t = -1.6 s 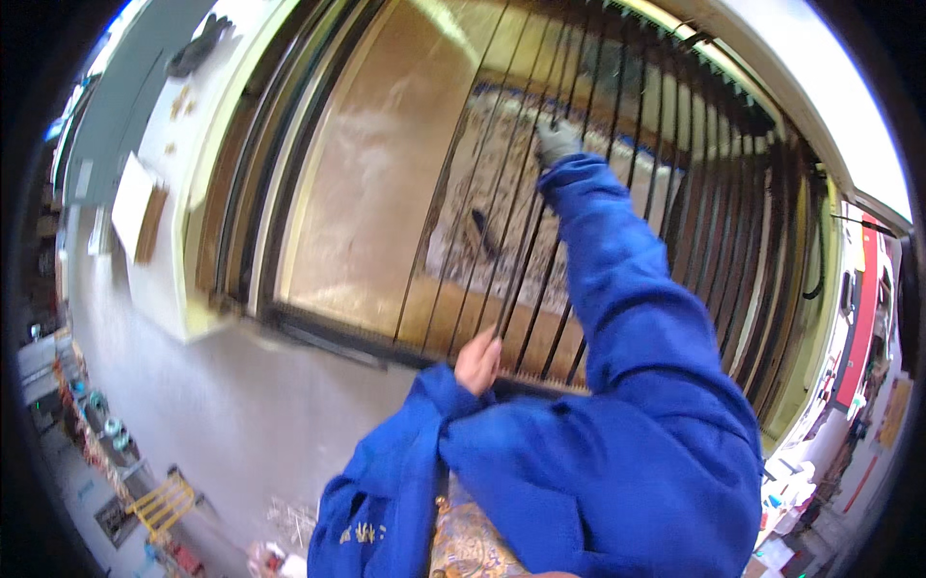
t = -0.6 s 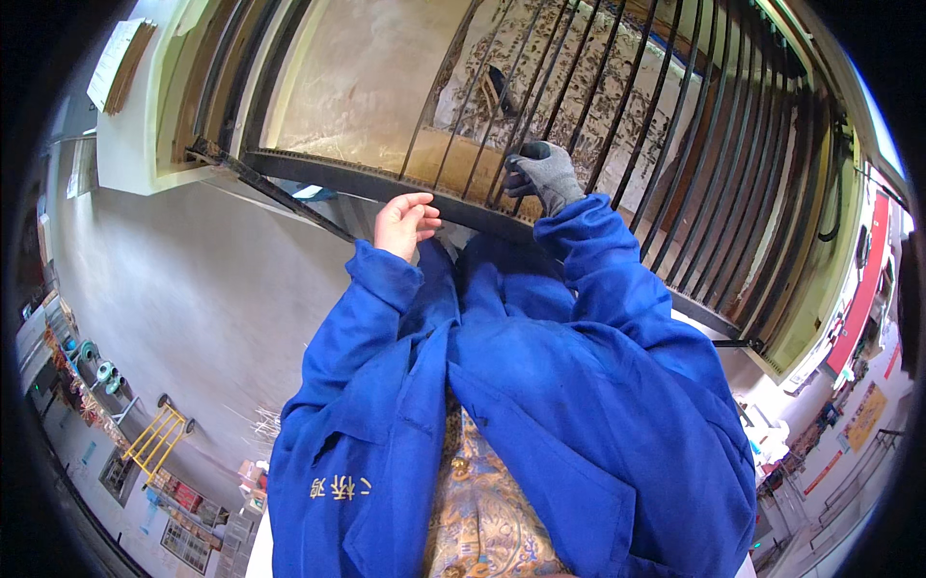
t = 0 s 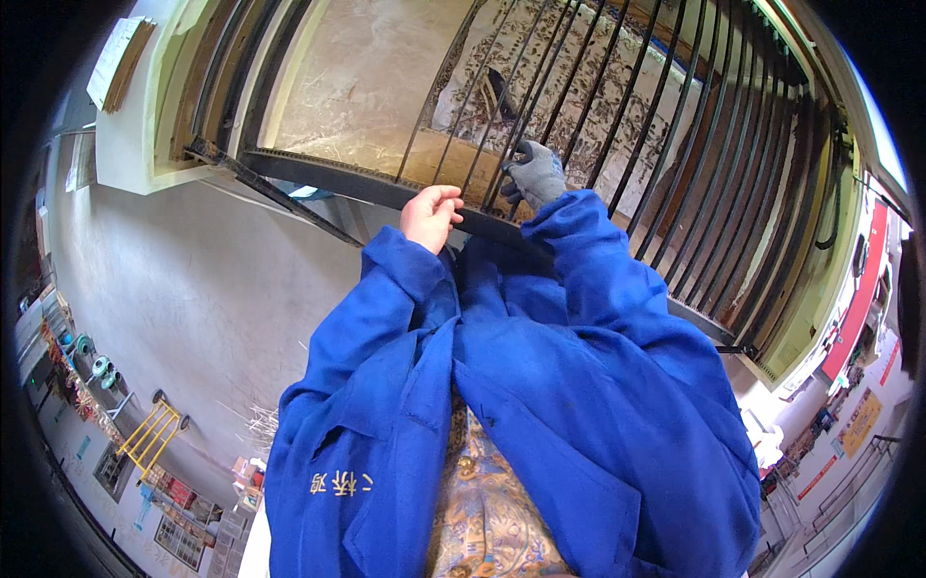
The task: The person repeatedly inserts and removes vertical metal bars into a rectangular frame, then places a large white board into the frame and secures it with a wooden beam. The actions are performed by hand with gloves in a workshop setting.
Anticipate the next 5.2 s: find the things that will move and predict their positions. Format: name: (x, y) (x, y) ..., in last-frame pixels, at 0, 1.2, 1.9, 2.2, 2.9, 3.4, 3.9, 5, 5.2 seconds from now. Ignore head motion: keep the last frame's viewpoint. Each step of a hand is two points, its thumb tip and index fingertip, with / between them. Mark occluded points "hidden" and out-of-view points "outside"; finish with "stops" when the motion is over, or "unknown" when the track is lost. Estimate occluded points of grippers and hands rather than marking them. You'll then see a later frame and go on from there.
long dark metal bar: (547, 72) (537, 110) (660, 488) (635, 515) (643, 514) hidden hidden hidden hidden
left hand: (450, 201)/(458, 190) (378, 344)/(362, 345) (452, 327)/(458, 316) (487, 350)/(490, 344) (409, 340)/(408, 334) (333, 216)/(330, 206) (335, 163)/(329, 146) (339, 166)/(336, 149) (338, 166)/(338, 149)
right hand: (503, 164)/(509, 148) (422, 252)/(415, 238) (619, 473)/(624, 471) (614, 504)/(613, 504) (647, 496)/(647, 497) (679, 254)/(696, 240) outside outside outside

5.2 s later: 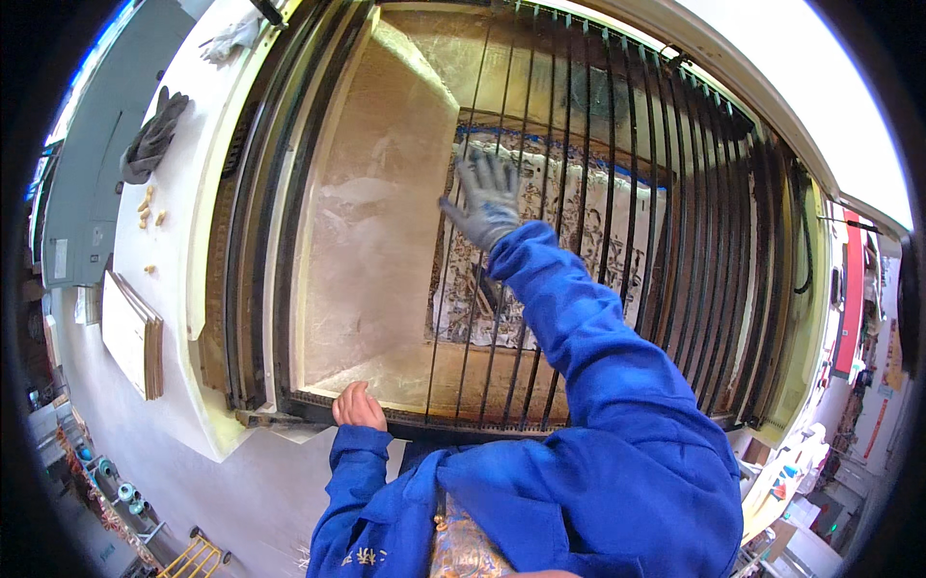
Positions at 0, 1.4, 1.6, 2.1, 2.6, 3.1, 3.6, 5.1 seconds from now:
long dark metal bar: hidden hidden (709, 416) (684, 434) (661, 466) (562, 561) (509, 524) (603, 249)
left hand: (368, 398)/(363, 384) (406, 462)/(401, 455) (450, 473)/(445, 466) (509, 503)/(507, 497) (638, 532)/(649, 526) (490, 565)/(478, 567) (434, 566)/(436, 565) (571, 427)/(567, 405)
right hand: (453, 199)/(470, 160) (697, 432)/(701, 431) (700, 424)/(707, 427) (704, 413)/(704, 411) (656, 468)/(657, 460) (516, 568)/(509, 554) (500, 560)/(495, 557) (595, 195)/(596, 195)

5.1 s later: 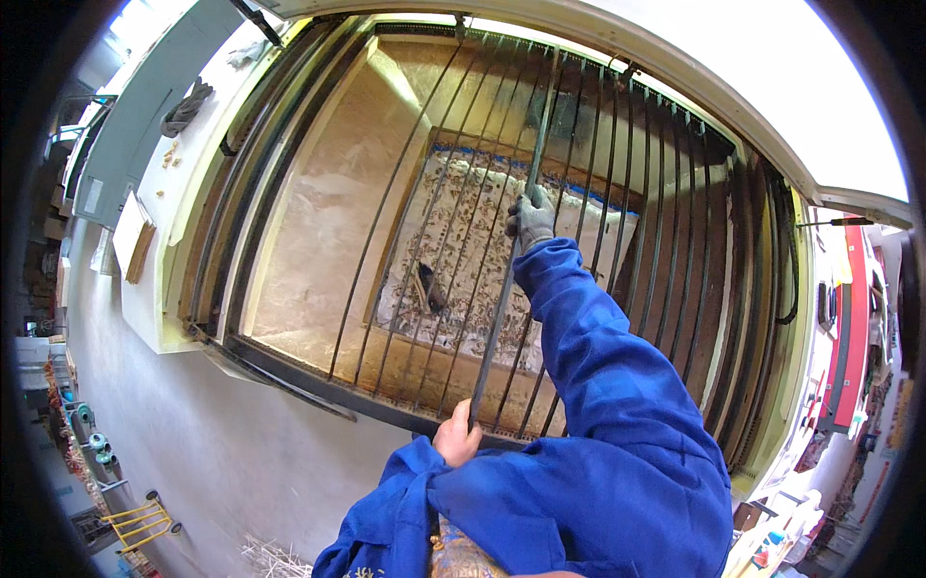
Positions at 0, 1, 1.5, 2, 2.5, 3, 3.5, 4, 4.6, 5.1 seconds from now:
long dark metal bar: (517, 238) (511, 235) (498, 263) (490, 289) (484, 288) (485, 282) (485, 286) (488, 263) (454, 352) (519, 463)
left hand: (474, 425)/(473, 401) (473, 426)/(476, 403) (464, 406)/(461, 387) (413, 425)/(415, 407) (374, 446)/(376, 437) (435, 401)/(442, 386) (447, 404)/(447, 386) (459, 403)/(453, 396) (431, 489)/(412, 489) (366, 539)/(357, 532)
right hand: (522, 194)/(522, 194) (511, 202)/(523, 194) (484, 304)/(493, 299) (460, 381)/(463, 382) (460, 377)/(464, 381) (465, 370)/(469, 373) (464, 371)/(468, 374) (467, 349)/(468, 356) (421, 430)/(416, 425) (378, 545)/(375, 534)

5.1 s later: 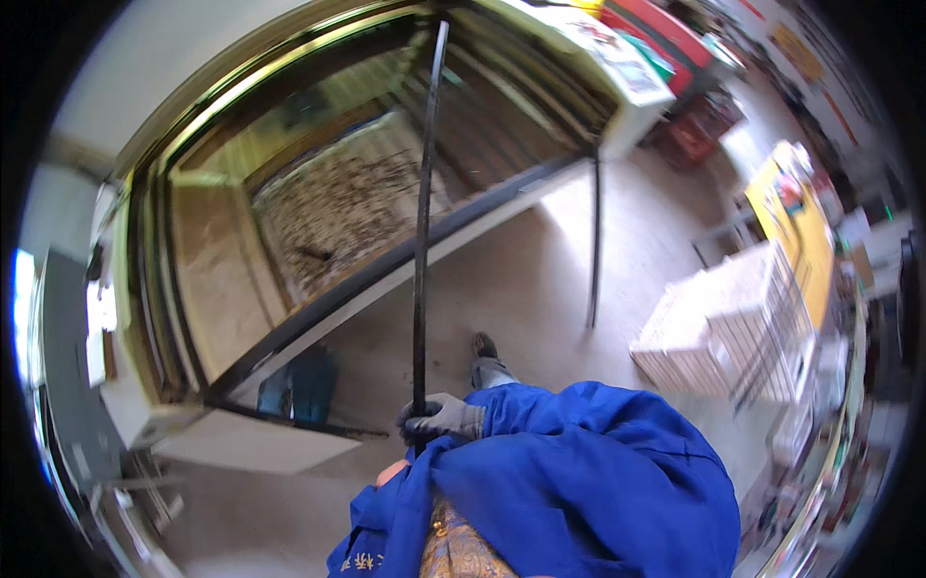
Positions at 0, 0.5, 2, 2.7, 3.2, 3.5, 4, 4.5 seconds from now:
long dark metal bar: (422, 238) (733, 302) hidden hidden hidden hidden hidden hidden
long dark metal bar: hidden hidden (314, 163) (313, 164) (318, 173) (324, 181) (326, 176) (299, 188)
left hand: (427, 460)/(415, 462) (498, 401)/(493, 400) (252, 362)/(246, 357) (264, 363)/(261, 360) (264, 362)/(262, 361) (263, 361)/(261, 360) (262, 355)/(259, 353) (263, 350)/(258, 346)
right hand: (411, 426)/(400, 420) (695, 369)/(703, 359) (346, 175)/(343, 163) (309, 165)/(315, 162) (304, 162)/(312, 150) (341, 215)/(343, 207) (346, 219)/(349, 215) (324, 226)/(326, 222)

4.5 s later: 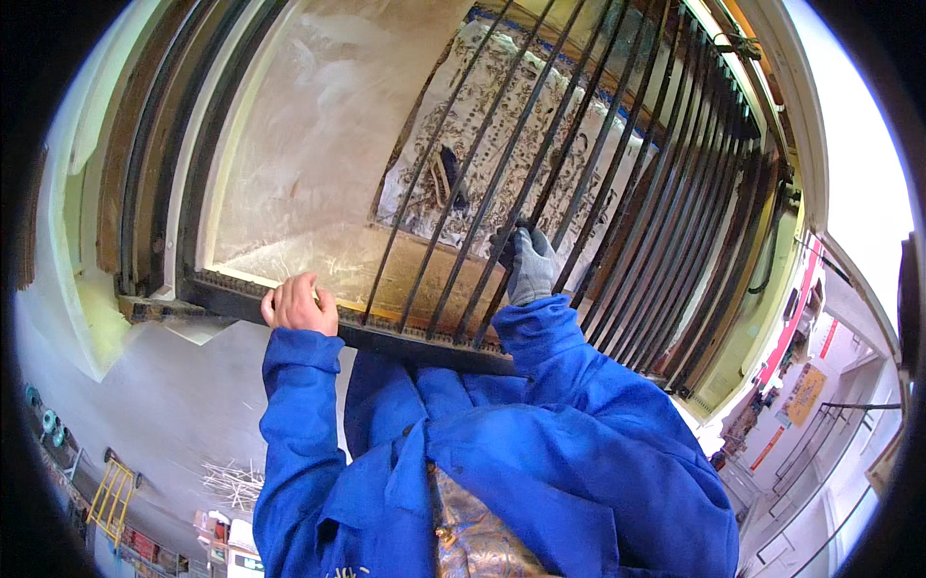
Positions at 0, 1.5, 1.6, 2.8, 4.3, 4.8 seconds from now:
long dark metal bar: (557, 162) (567, 140) (567, 139) (589, 157) stops
left hand: (317, 289)/(312, 278) (317, 297)/(307, 282) (316, 297)/(307, 283) (324, 290)/(311, 274) (497, 320)/(495, 307) (500, 336)/(502, 310)
right hand: (520, 230)/(523, 219) (541, 238)/(534, 229) (541, 238)/(534, 229) (523, 239)/(548, 222) (510, 231)/(516, 219) (507, 221)/(510, 215)

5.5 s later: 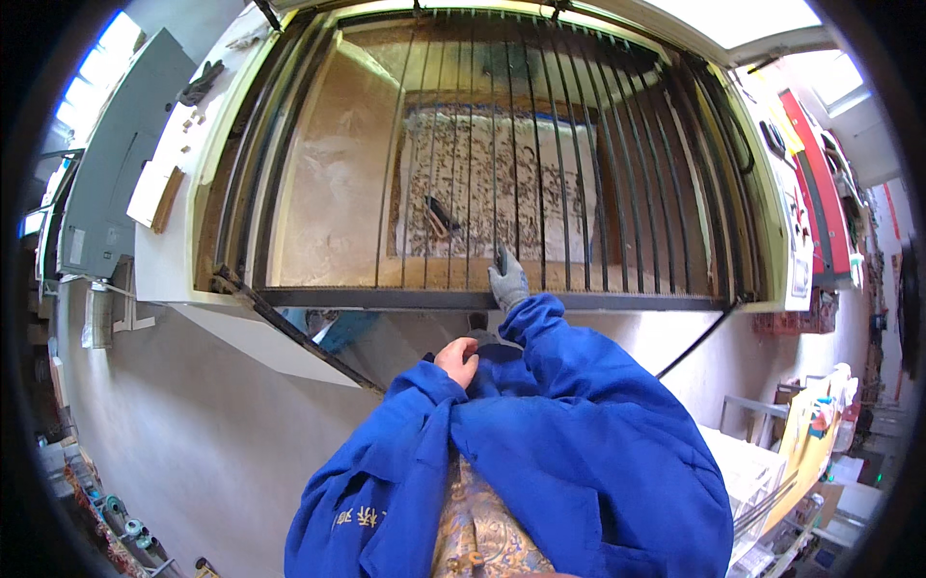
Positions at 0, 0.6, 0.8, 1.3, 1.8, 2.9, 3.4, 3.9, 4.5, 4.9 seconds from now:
long dark metal bar: (493, 159) (523, 171) (523, 171) hidden hidden hidden hidden hidden hidden hidden
long dark metal bar: hidden hidden hidden (711, 339) (691, 354) (532, 315) (457, 413) (487, 285) (480, 151) (489, 124)
left hand: (474, 356)/(473, 342) (481, 328)/(480, 320) (473, 295)/(470, 286) (460, 319)/(457, 310) (496, 333)/(494, 324) (577, 329)/(559, 315) (395, 381)/(390, 381) (356, 435)/(361, 447) (456, 344)/(446, 336) (497, 270)/(487, 252)
right hand: (491, 267)/(499, 249) (531, 304)/(529, 293) (553, 310)/(550, 300) (689, 312)/(690, 311) (710, 311)/(712, 321) (515, 331)/(508, 318) (403, 419)/(406, 390) (404, 399)/(398, 390) (467, 153)/(466, 154) (479, 114)/(478, 115)

